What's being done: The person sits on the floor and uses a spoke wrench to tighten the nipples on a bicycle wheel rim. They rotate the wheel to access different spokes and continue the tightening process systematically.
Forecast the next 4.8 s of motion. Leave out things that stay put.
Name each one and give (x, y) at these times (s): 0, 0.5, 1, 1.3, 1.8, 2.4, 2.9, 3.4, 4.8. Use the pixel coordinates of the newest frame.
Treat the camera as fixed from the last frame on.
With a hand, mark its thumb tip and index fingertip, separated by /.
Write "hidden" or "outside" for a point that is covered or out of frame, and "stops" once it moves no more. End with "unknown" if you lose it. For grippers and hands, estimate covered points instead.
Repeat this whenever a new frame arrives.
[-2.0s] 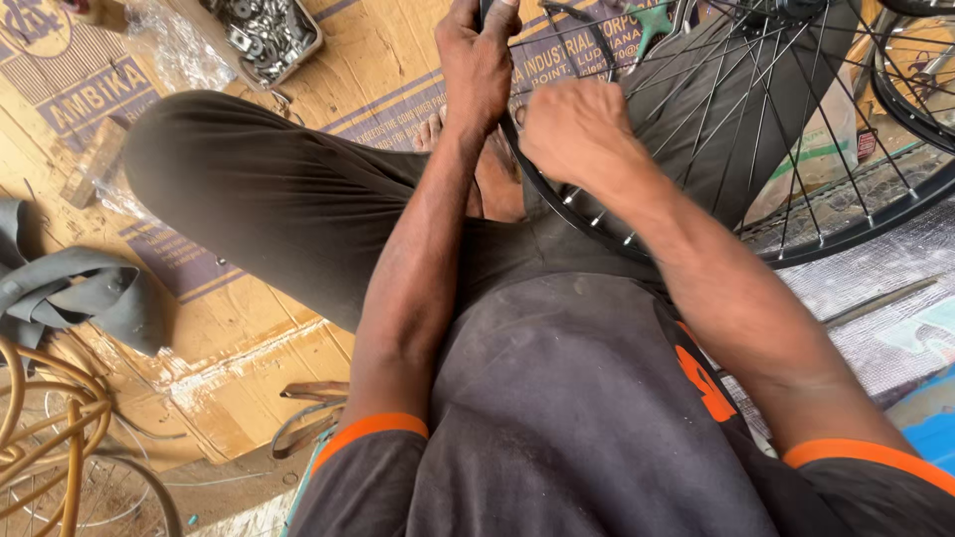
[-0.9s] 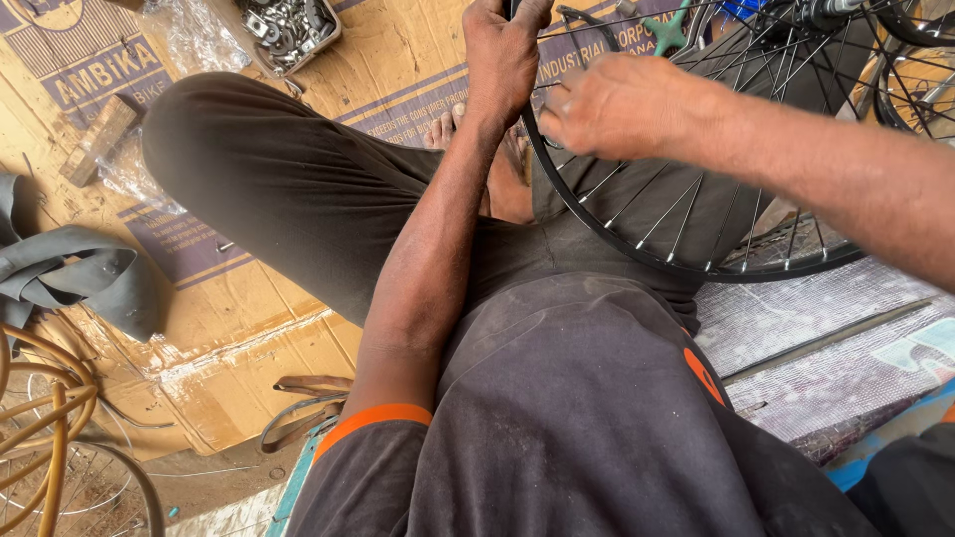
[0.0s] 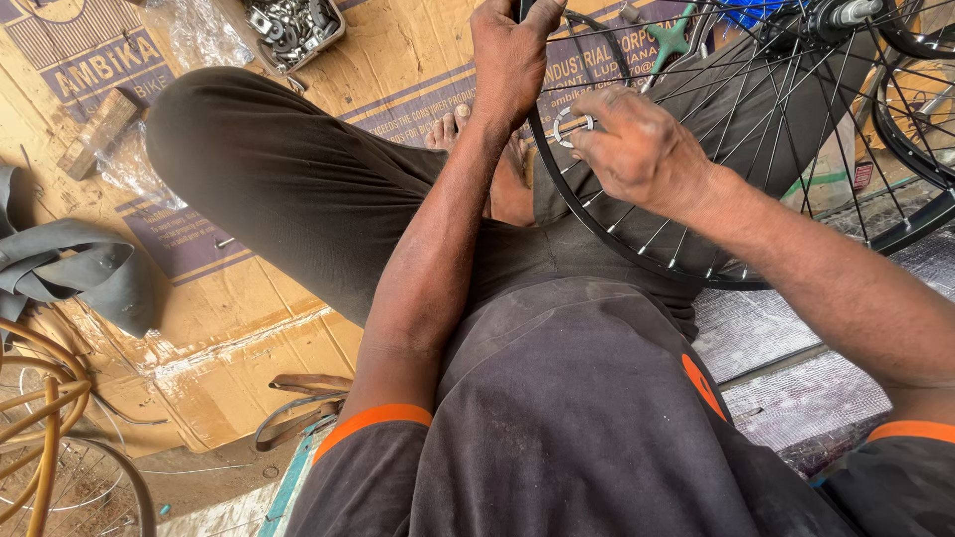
black spoked bicycle wheel: (801, 40) (797, 39) (792, 42) (797, 37) (798, 46) (793, 55) (793, 61) (796, 70) (781, 89)
round silver spoke wrench: (571, 128) (568, 129) (560, 128) (564, 126) (563, 134) (561, 120) (553, 124) (570, 130) (553, 131)
left hand: outside/(557, 4) outside/(549, 20) outside/(550, 16) outside/(551, 8) outside/(550, 16) outside/(548, 13) outside/(553, 15) outside/(538, 34) (514, 0)/(526, 39)
right hand: (577, 151)/(581, 141) (571, 151)/(580, 136) (568, 142)/(563, 120) (565, 153)/(568, 100) (562, 143)/(588, 121) (552, 119)/(566, 114) (560, 120)/(566, 120) (579, 155)/(561, 125) (541, 107)/(589, 111)

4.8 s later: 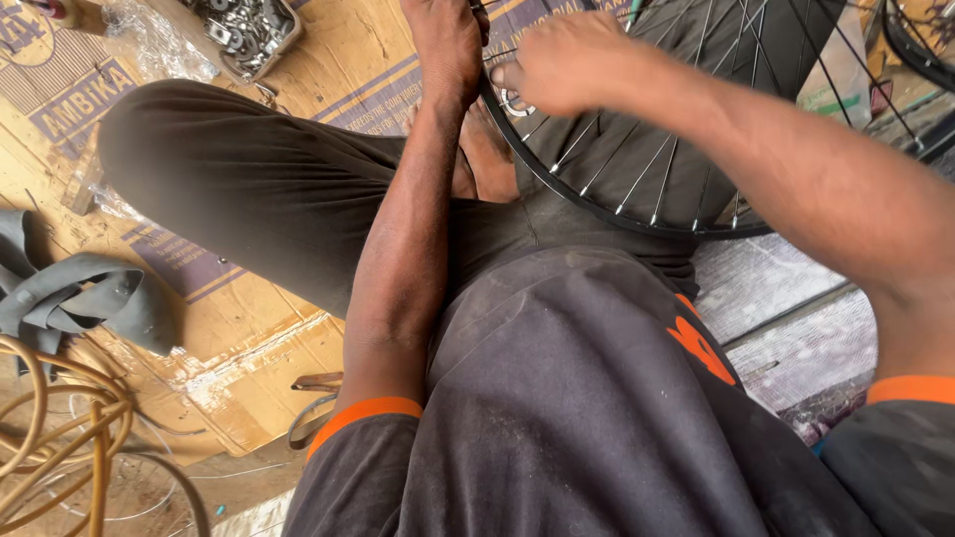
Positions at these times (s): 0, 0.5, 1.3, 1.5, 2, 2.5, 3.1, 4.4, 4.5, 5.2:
black spoked bicycle wheel: (749, 9) outside outside outside outside outside outside outside stops
round silver spoke wrench: (516, 98) (515, 96) (510, 92) (516, 91) (522, 97) (518, 93) (517, 98) (533, 121) (535, 120) (528, 113)
left hand: outside/(472, 6) outside/(481, 3) outside stops
right hand: (498, 75)/(550, 70) (531, 106)/(505, 62) (519, 117)/(513, 94) (510, 88)/(513, 77) (517, 105)/(525, 79) (508, 95)/(511, 65) (528, 113)/(510, 78) (543, 114)/(542, 100) (533, 110)/(539, 100) (543, 126)/(547, 118)

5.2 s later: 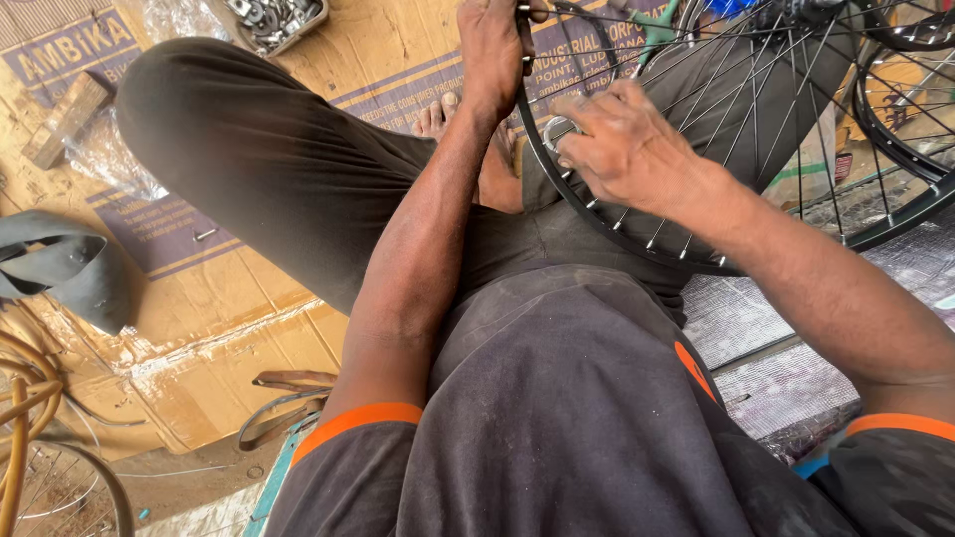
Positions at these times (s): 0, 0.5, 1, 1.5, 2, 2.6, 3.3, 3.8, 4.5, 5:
black spoked bicycle wheel: (783, 30) (787, 26) (792, 28) (794, 26) (781, 22) (778, 26) (778, 14) (768, 22) (779, 48) (773, 55)
round silver spoke wrench: (561, 134) (562, 138) (563, 138) (575, 102) (555, 102) (540, 94) (536, 49) (529, 45) (551, 64) (541, 48)
left hand: outside/(535, 9) outside/(534, 11) outside outside/(538, 10) outside outside outside/(543, 16) outside/(525, 24) (525, 9)/(532, 6) outside/(523, 21)
right hand: (573, 148)/(578, 141) (572, 168)/(573, 137) (573, 140)/(564, 114) (572, 116)/(580, 96) (563, 100)/(553, 86) (538, 79)/(552, 54) (543, 67)/(537, 29) (536, 30)/(560, 41) (541, 85)/(559, 42) (538, 73)/(547, 62)

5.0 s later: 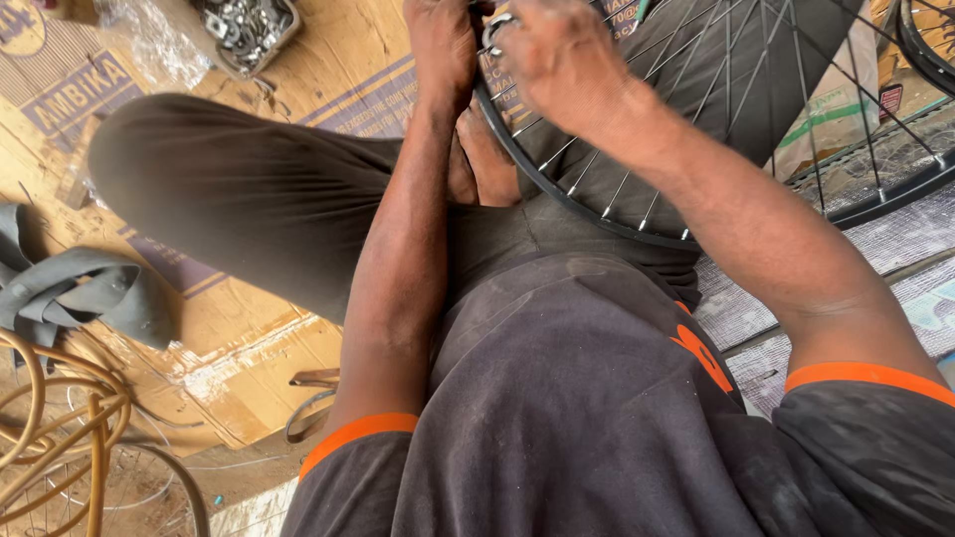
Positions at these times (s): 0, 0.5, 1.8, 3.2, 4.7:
black spoked bicycle wheel: (754, 7) (753, 13) (739, 3) outside outside
round silver spoke wrench: (500, 36) (536, 120) (514, 88) (487, 64) (511, 88)
left hand: outside/(484, 8) outside/(484, 17) outside/(481, 14) outside outside
right hand: (501, 62)/(508, 50) (553, 118)/(547, 111) (524, 112)/(516, 93) (494, 80)/(506, 73) (541, 81)/(516, 60)

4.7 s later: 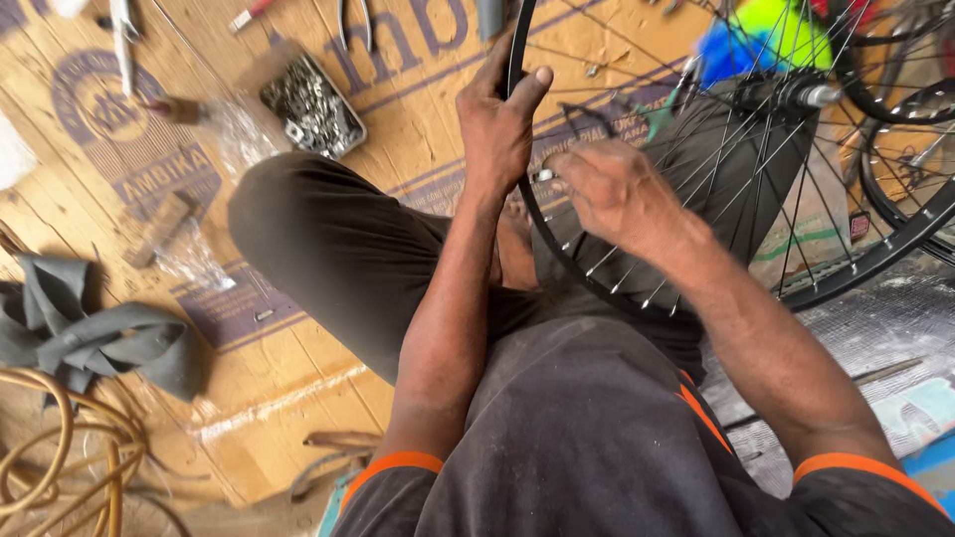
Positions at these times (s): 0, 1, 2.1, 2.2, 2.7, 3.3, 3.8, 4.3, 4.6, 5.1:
black spoked bicycle wheel: (761, 101) (664, 111) (686, 99) (668, 103) (678, 100) (692, 112) (682, 114) stops
round silver spoke wrench: (546, 176) (508, 192) (549, 207) (548, 192) (533, 198) (534, 203) (522, 199) (521, 198) (513, 199) (522, 203)
left hand: (547, 66)/(518, 22) (488, 103)/(475, 87) (478, 112)/(481, 122) (467, 108)/(482, 127) (496, 134)/(510, 154) (494, 142)/(510, 150) (497, 141)/(502, 166) (495, 139)/(500, 160) (489, 139)/(499, 159) (477, 138)/(493, 161)
right hand: (573, 172)/(552, 155) (525, 191)/(516, 179) (558, 202)/(553, 197) (560, 197)/(556, 190) (539, 206)/(536, 190) (536, 214)/(539, 199) (524, 202)/(525, 191) (520, 211)/(517, 185) (516, 199)/(516, 192) (524, 211)/(518, 198)

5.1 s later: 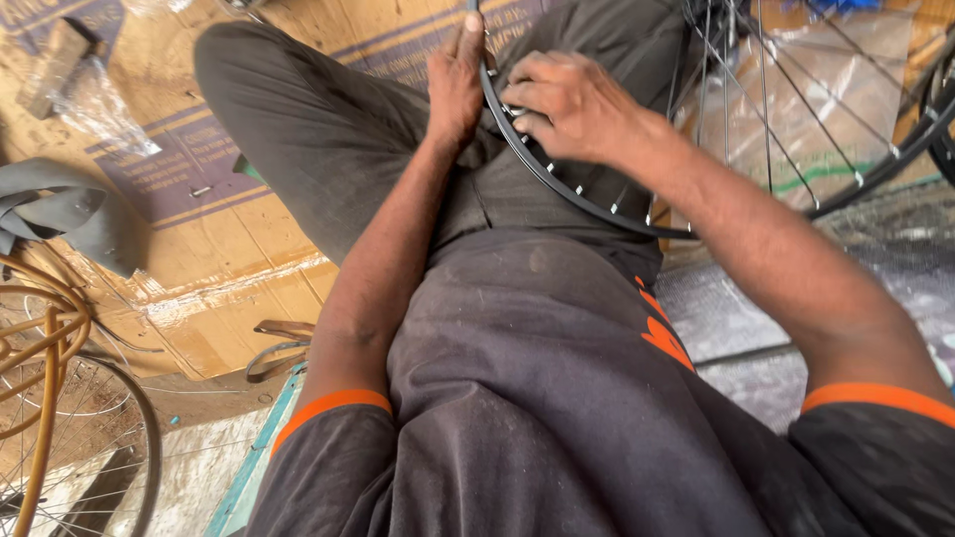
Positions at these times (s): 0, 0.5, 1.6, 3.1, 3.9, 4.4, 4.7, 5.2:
black spoked bicycle wheel: (716, 12) (708, 3) outside (709, 10) outside outside outside outside
round silver spoke wrench: (516, 113) (510, 112) (517, 100) (534, 85) (502, 101) (484, 125) (479, 124) (494, 113)
left hand: (469, 22)/(486, 57) (469, 29)/(487, 62) (458, 24)/(481, 69) (468, 3)/outside (452, 16)/(447, 0) (452, 9)/(452, 34) (446, 9)/(448, 38) (447, 9)/(444, 8)
right hand: (517, 123)/(512, 106) (503, 93)/(524, 99) (525, 121)/(530, 107) (527, 106)/(546, 78) (512, 96)/(508, 89) (487, 136)/(482, 117) (471, 114)/(483, 110) (501, 117)/(498, 103)

